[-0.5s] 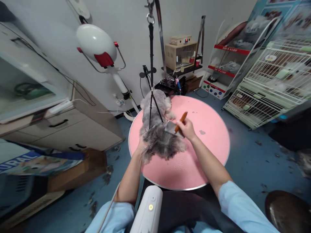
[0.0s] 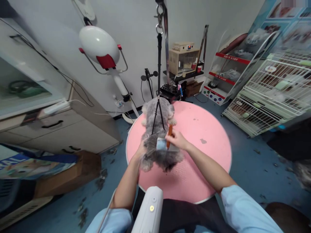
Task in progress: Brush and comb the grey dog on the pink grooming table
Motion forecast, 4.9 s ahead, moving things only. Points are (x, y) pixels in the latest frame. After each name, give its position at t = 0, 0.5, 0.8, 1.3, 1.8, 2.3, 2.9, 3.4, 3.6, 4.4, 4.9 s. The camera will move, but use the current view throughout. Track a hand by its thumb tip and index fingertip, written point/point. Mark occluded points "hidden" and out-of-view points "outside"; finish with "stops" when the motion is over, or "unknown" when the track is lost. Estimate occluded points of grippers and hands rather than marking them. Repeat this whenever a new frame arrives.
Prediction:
slicker brush with wooden handle: (167, 142) (167, 146) (174, 142) (174, 145) (169, 147) (166, 148) (172, 132) (176, 143) (174, 149) stops
left hand: (157, 142)/(156, 140) (156, 144)/(155, 140) (159, 150)/(157, 145) (167, 160)/(170, 161) (166, 163)/(170, 164) (170, 162)/(173, 164) (166, 161)/(168, 163) (158, 155)/(161, 156) (156, 152)/(158, 155) (152, 152)/(153, 157) (153, 157)/(155, 155)
right hand: (168, 133)/(170, 133) (167, 133)/(169, 133) (174, 130)/(176, 132) (175, 133)/(177, 135) (168, 135)/(171, 135) (163, 138)/(166, 137) (168, 132)/(171, 133) (176, 136)/(177, 138) (173, 142)/(174, 143) (173, 140)/(174, 141) (173, 137)/(174, 138)

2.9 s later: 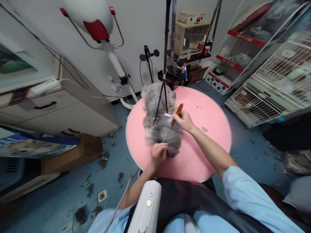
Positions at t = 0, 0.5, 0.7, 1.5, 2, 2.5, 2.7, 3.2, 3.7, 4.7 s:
slicker brush with wooden handle: (174, 119) (177, 131) (175, 136) (174, 135) (173, 137) (177, 134) (188, 125) (187, 121) (182, 126) (176, 138)
left hand: (166, 148)/(168, 149) (158, 141)/(161, 142) (156, 139)/(158, 141) (151, 138)/(153, 143) (153, 142)/(155, 141) (156, 133)/(157, 134) (158, 135)/(158, 133) (162, 135)/(162, 139) (170, 141)/(164, 135) (173, 145)/(165, 136)
right hand: (170, 119)/(173, 120) (178, 124)/(179, 125) (174, 130)/(175, 130) (174, 127)/(175, 129) (175, 124)/(176, 126) (179, 126)/(179, 127) (186, 123)/(185, 124) (185, 120)/(184, 121) (181, 121)/(182, 123) (179, 128)/(180, 128)

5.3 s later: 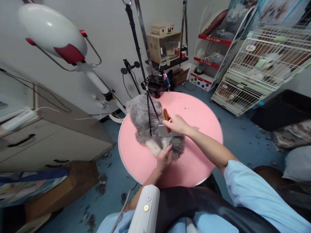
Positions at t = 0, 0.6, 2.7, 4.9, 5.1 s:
slicker brush with wooden handle: (166, 127) (181, 126) (162, 155) (150, 137) (150, 147)
grey dog: (151, 124) (152, 124) hidden (144, 136) (142, 134)
left hand: (170, 152)/(172, 147) (151, 138)/(154, 141) unknown
right hand: (164, 123)/(166, 123) (178, 121)/(180, 122) (167, 142)/(170, 141) (142, 142)/(148, 137) (148, 140)/(153, 138)

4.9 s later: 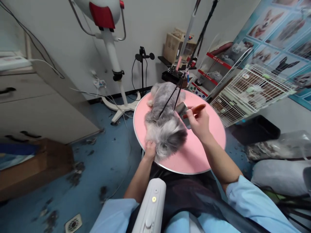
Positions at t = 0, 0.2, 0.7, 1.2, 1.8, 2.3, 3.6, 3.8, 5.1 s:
slicker brush with wooden handle: (186, 115) (180, 125) (180, 133) (183, 127) (179, 117) (177, 124) (182, 124) (180, 126) (178, 119)
grey dog: (164, 118) (163, 117) (164, 116) (167, 113) (167, 112) (168, 113) (163, 114) (169, 113) (165, 115)
left hand: (159, 137)/(159, 133) (158, 135)/(158, 132) (154, 129)/(151, 125) (172, 139)/(173, 139) (175, 143)/(179, 141) (173, 143)/(177, 142) (176, 131)/(176, 132) (173, 138)/(177, 135) (159, 142)/(158, 142)
right hand: (179, 117)/(180, 116) (183, 117)/(183, 118) (186, 118)/(183, 120) (185, 113)/(184, 116) (177, 111)/(177, 111) (176, 116)/(176, 115) (186, 114)/(187, 118) (184, 115)/(181, 119) (179, 116)/(176, 118)

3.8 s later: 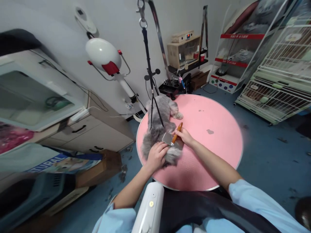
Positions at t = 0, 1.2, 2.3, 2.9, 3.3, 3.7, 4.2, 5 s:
slicker brush with wooden handle: (173, 138) (163, 134) (162, 135) (162, 139) (185, 128) (173, 134) (162, 133) (162, 139)
left hand: (165, 152)/(170, 149) (150, 157)/(154, 155) unknown
right hand: (175, 126)/(177, 129) (162, 131)/(164, 132) (162, 133)/(163, 132) (164, 127)/(166, 127) (182, 126)/(184, 127) (171, 134)/(173, 133) (160, 134)/(163, 132) (162, 135)/(166, 134)

